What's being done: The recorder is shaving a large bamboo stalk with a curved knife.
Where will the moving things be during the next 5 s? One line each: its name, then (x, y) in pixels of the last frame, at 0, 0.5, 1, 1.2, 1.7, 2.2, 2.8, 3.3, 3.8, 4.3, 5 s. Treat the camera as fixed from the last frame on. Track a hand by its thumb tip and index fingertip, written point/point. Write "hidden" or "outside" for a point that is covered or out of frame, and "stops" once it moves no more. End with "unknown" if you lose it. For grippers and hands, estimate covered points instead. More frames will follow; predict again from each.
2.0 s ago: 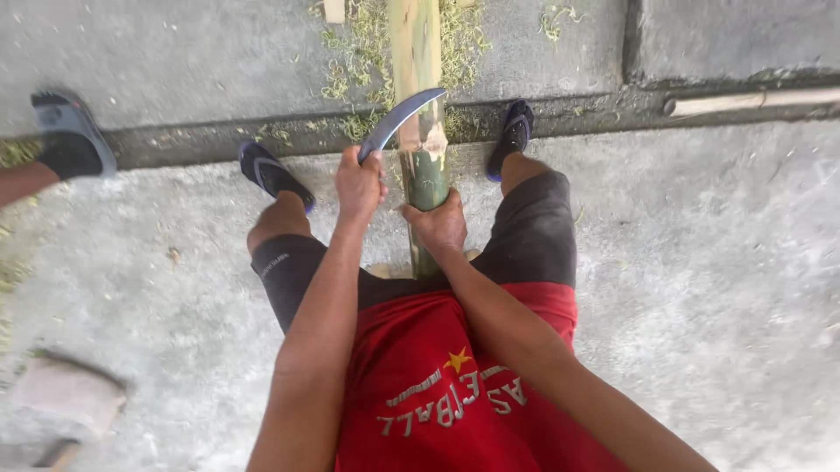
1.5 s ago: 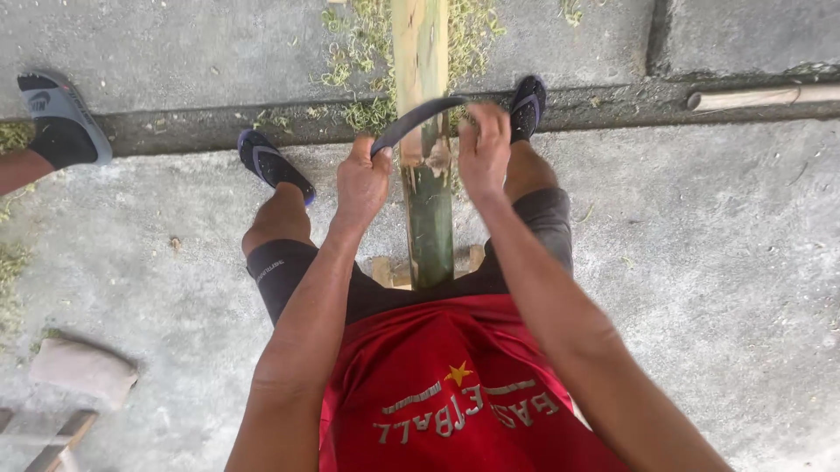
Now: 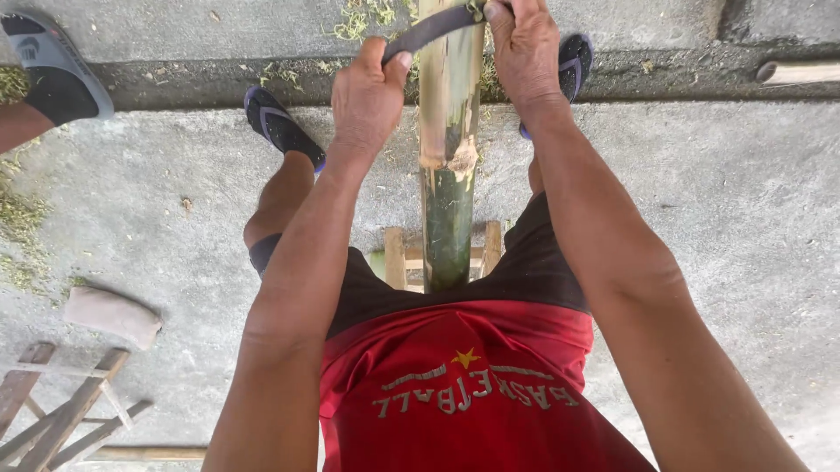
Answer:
curved knife: (428, 29) (424, 86) (419, 101) (430, 81) (422, 128) (420, 98) (419, 90) (413, 153) (413, 155) (421, 137) (420, 157)
left hand: (404, 57)/(395, 70) (404, 108)/(391, 119) (397, 122)/(389, 128) (407, 110)/(397, 121) (403, 150)/(388, 159) (398, 119)/(388, 127) (398, 125)/(391, 133) (397, 167)/(382, 170) (398, 169)/(385, 172) (402, 154)/(396, 160) (403, 173)/(391, 176)
right hand: (490, 4)/outside (483, 65)/(490, 67) (486, 79)/(488, 81) (484, 55)/(491, 56) (476, 108)/(484, 106) (490, 78)/(492, 81) (486, 74)/(496, 82) (480, 144)/(486, 148) (479, 152)/(488, 154) (488, 129)/(497, 137) (483, 154)/(491, 157)

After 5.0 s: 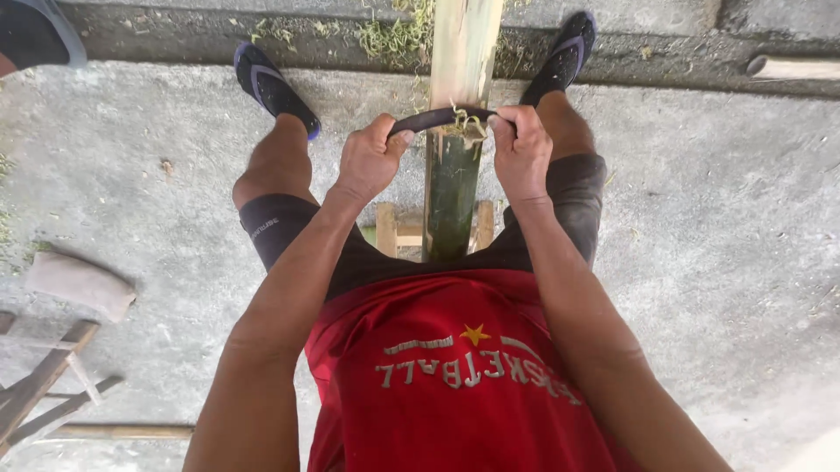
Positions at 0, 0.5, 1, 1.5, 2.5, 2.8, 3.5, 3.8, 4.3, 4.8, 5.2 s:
curved knife: (428, 119) (431, 100) (436, 106) (441, 96) (430, 46) (473, 115) (454, 92) (443, 80) (417, 47) (439, 73) (423, 53)
left hand: (409, 136)/(397, 139) (410, 114)/(396, 124) (400, 125)/(397, 133) (404, 85)/(400, 94) (420, 96)/(417, 103) (423, 112)/(423, 112) (426, 120)/(420, 129) (420, 111)/(416, 122) (401, 96)/(404, 107) (402, 75)/(403, 82) (408, 95)/(411, 95)
right hand: (491, 118)/(499, 121) (500, 92)/(505, 98) (502, 117)/(514, 100) (632, 181)/(610, 171) (624, 168)/(606, 162) (621, 168)/(603, 163) (595, 162)/(586, 165) (596, 162)/(587, 164) (600, 160)/(592, 161) stops

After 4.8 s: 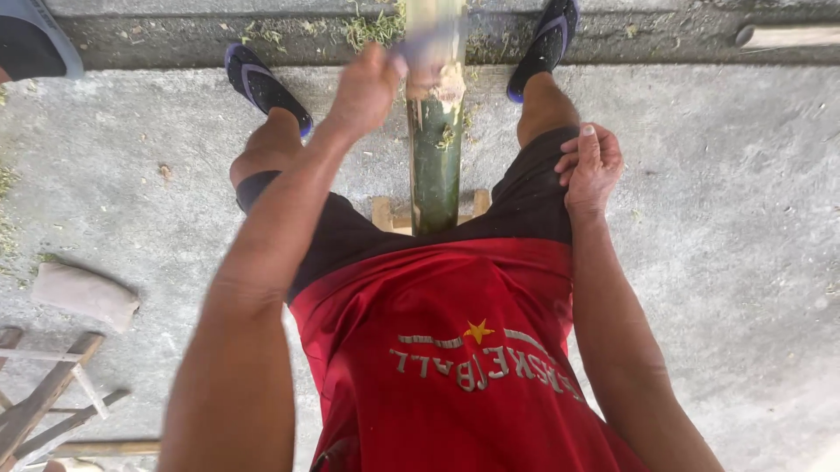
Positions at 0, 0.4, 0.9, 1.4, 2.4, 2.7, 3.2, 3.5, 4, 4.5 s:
curved knife: (423, 42) (405, 21) (417, 29) (434, 75) (431, 105) (431, 95) (453, 175) (447, 182) (448, 179) (344, 130)
thin bamboo strip: hidden hidden hidden hidden hidden hidden (446, 139) (443, 151) (473, 220) hidden
left hand: (386, 45)/(388, 54) (391, 63)/(396, 65) (402, 75)/(401, 85) (400, 99)/(401, 107) (418, 121)/(411, 128) (417, 113)/(416, 122) (429, 190)/(414, 187) (423, 194)/(409, 193) (420, 188)/(407, 185) (317, 166)/(323, 173)
right hand: (590, 126)/(581, 128) (591, 122)/(583, 125) (589, 124)/(582, 127) (513, 111)/(510, 106) (445, 87)/(446, 81) (448, 95)/(455, 95) (450, 83)/(457, 87) (459, 94)/(461, 95) (501, 117)/(499, 109) (492, 99)/(478, 94)

